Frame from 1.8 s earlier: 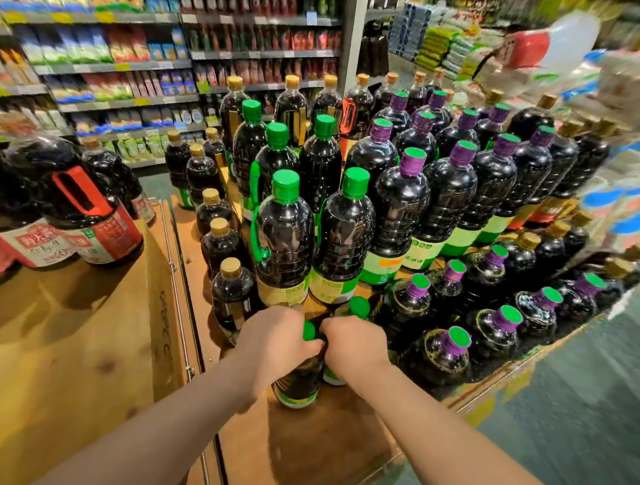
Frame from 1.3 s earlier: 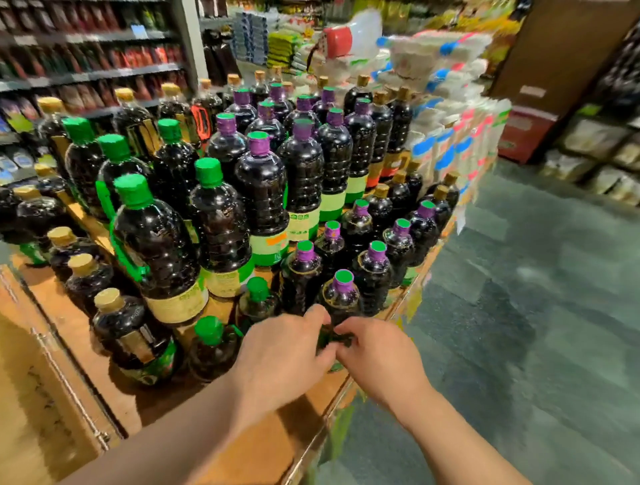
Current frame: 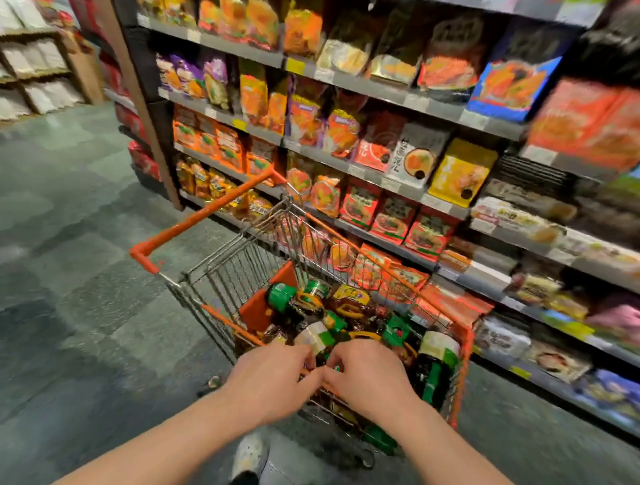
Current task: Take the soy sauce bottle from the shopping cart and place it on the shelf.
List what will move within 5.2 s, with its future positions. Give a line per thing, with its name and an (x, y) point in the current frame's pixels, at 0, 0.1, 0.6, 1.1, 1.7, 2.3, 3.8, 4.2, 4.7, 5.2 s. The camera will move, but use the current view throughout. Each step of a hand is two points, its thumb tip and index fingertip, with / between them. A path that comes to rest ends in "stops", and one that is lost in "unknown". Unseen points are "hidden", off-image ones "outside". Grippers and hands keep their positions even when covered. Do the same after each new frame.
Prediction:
green-capped soy sauce bottle: (322, 347) (322, 347) (322, 347) (322, 347) (330, 346) (355, 307) outside hidden hidden hidden
left hand: (328, 366)/(314, 359) (326, 343)/(314, 332) (318, 312)/(317, 304) (338, 361)/(348, 358) (344, 362)/(347, 353) (343, 308)/(342, 305) unknown
right hand: (318, 362)/(329, 365) (329, 337)/(339, 344) (347, 334)/(351, 350) (371, 367)/(373, 377) (362, 353)/(368, 373) (345, 303)/(350, 312) outside unknown

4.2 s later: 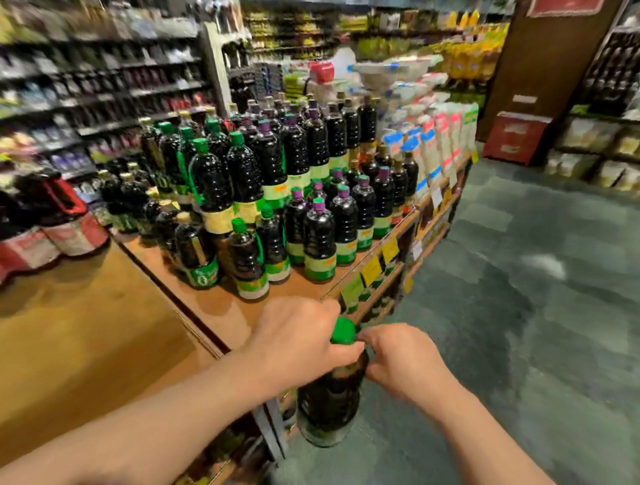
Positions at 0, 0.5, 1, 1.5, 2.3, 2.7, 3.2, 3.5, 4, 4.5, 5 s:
green-capped soy sauce bottle: (330, 388) (317, 282) (309, 251) (304, 251) (294, 257) stops
left hand: (371, 339)/(331, 319) (327, 239)/(302, 239) (313, 220)/(297, 219) (306, 221)/(292, 216) (313, 212)/(308, 205) (384, 274)/(383, 275) outside unknown
right hand: (358, 354)/(353, 334) (328, 249)/(323, 250) (313, 228)/(310, 229) (320, 231)/(320, 235) (306, 216)/(312, 219) (377, 276)/(383, 276) outside unknown

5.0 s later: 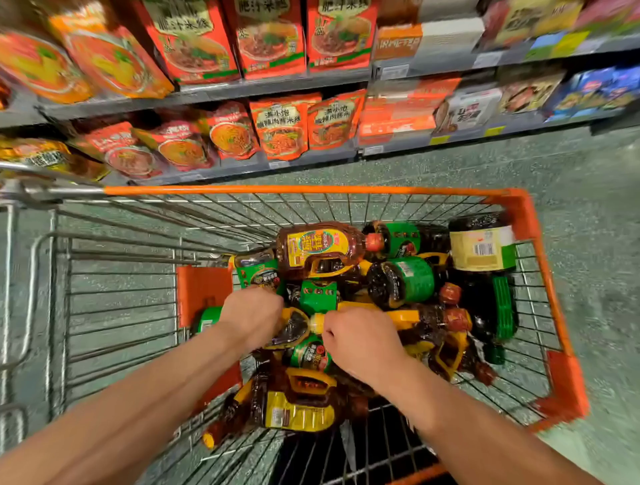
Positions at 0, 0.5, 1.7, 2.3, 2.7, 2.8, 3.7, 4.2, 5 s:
yellow-capped soy sauce bottle with green label: (268, 326) (259, 309) hidden hidden hidden hidden hidden hidden hidden
left hand: (274, 313)/(268, 307) (267, 310)/(235, 307) unknown
right hand: (330, 323)/(333, 333) (273, 348)/(284, 332) unknown

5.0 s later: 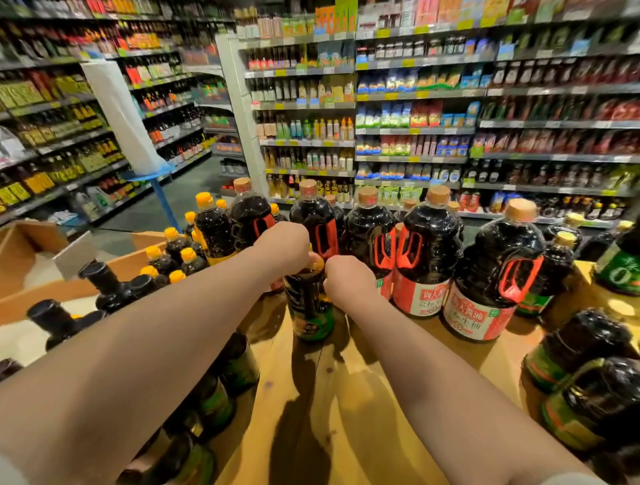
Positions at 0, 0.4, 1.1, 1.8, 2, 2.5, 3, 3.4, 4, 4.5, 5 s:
left hand: (313, 252)/(291, 257) (352, 327)/(323, 310) unknown
right hand: (332, 277)/(334, 279) (350, 332)/(355, 337) unknown

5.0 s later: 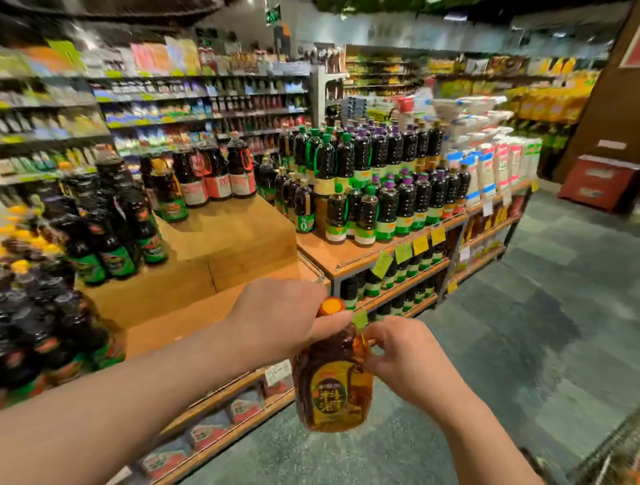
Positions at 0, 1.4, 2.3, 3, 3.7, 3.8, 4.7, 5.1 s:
amber cooking wine bottle with red cap and yellow handle: (334, 374) (268, 174) (257, 169) (258, 168) (258, 157) (258, 157) hidden hidden
left hand: (354, 315)/(317, 309) (270, 164)/(256, 160) (256, 162)/(245, 158) (254, 160)/(242, 154) (304, 171)/(301, 169) (319, 175)/(317, 173) (597, 358)/(616, 352) outside
right hand: (365, 357)/(365, 347) (276, 174)/(276, 174) (260, 170)/(260, 172) (263, 164)/(263, 165) (310, 169)/(313, 174) (323, 174)/(327, 179) (598, 345)/(618, 351) outside

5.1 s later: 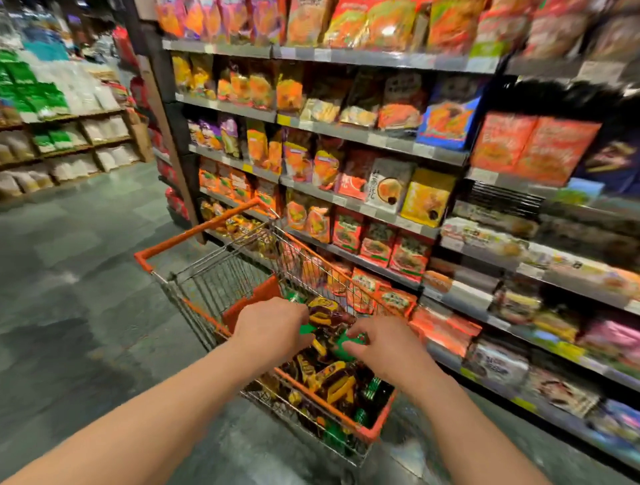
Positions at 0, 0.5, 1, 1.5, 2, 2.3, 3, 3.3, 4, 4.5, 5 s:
yellow-capped soy sauce bottle with green label: hidden hidden (309, 326) (309, 326) (309, 332) (311, 331) (297, 273) (288, 261) (284, 269) outside hidden
left hand: (316, 329)/(305, 314) (303, 287)/(300, 280) (312, 316)/(312, 312) (310, 334)/(312, 336) (316, 347)/(313, 343) (312, 340)/(310, 338) (301, 283)/(289, 279) (295, 266)/(280, 267) (287, 295)/(294, 242) (170, 477)/outside unknown
right hand: (342, 337)/(344, 330) (340, 304)/(344, 306) (352, 342)/(355, 346) (335, 345)/(336, 351) (334, 339)/(335, 343) (332, 336)/(334, 341) (308, 260)/(318, 269) (296, 229)/(314, 240) (270, 252)/(280, 239) outside/(194, 430) unknown

